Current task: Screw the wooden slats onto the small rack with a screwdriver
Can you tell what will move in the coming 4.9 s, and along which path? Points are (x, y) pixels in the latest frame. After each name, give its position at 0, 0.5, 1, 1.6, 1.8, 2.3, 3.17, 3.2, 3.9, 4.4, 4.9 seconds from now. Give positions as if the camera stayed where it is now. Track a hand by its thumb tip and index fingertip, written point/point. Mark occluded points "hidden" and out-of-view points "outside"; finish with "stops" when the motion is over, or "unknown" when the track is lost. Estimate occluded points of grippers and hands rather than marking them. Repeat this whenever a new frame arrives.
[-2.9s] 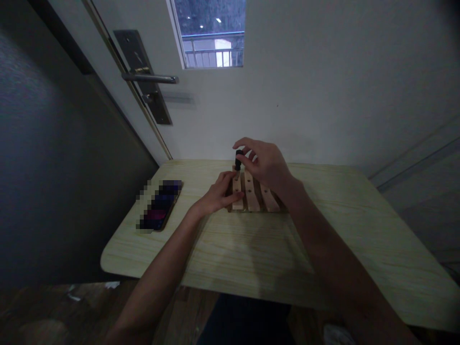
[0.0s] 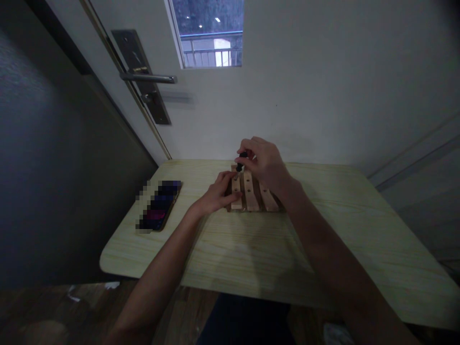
small black-handled screwdriver: (241, 162) (237, 161) (239, 161) (238, 162) (237, 161) (237, 161) (238, 162) (239, 162) (238, 163) (232, 165) (225, 190)
right hand: (237, 159)/(239, 158) (239, 158)/(234, 155) (237, 158)/(238, 154) (238, 159)/(235, 157) (239, 159)/(235, 155) (234, 159)/(232, 157) (236, 159)/(233, 156) (236, 159)/(233, 157) (231, 163)/(239, 160) (241, 164)/(229, 158) (232, 186)/(224, 194)

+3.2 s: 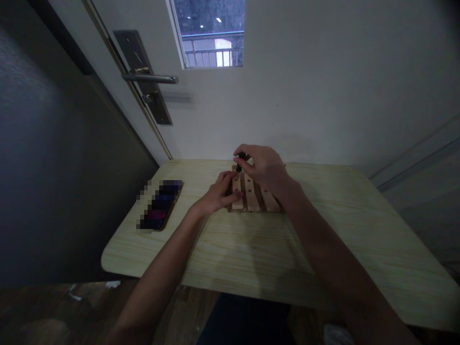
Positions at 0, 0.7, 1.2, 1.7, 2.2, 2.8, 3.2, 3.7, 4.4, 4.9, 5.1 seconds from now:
small black-handled screwdriver: (240, 162) (239, 163) (233, 165) (226, 190) (238, 160) (241, 159) (240, 159) (236, 161) stops
right hand: (237, 159)/(233, 157) (232, 163)/(240, 160) (242, 164)/(230, 158) (233, 187)/(225, 194) (234, 164)/(237, 163) (238, 161)/(239, 158) (239, 161)/(236, 158) (239, 156)/(228, 153) (238, 159)/(235, 157) (244, 159)/(229, 156) (234, 160)/(232, 158)

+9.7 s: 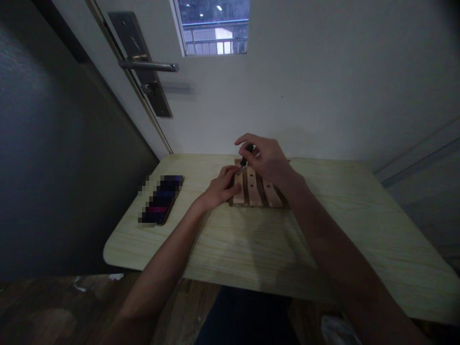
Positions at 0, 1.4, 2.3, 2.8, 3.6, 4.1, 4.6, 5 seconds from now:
right hand: (239, 152)/(235, 149) (237, 156)/(241, 148) (243, 152)/(236, 148) (238, 154)/(238, 151) (239, 155)/(235, 148) (236, 156)/(245, 151) (238, 156)/(241, 154) (241, 155)/(234, 151)

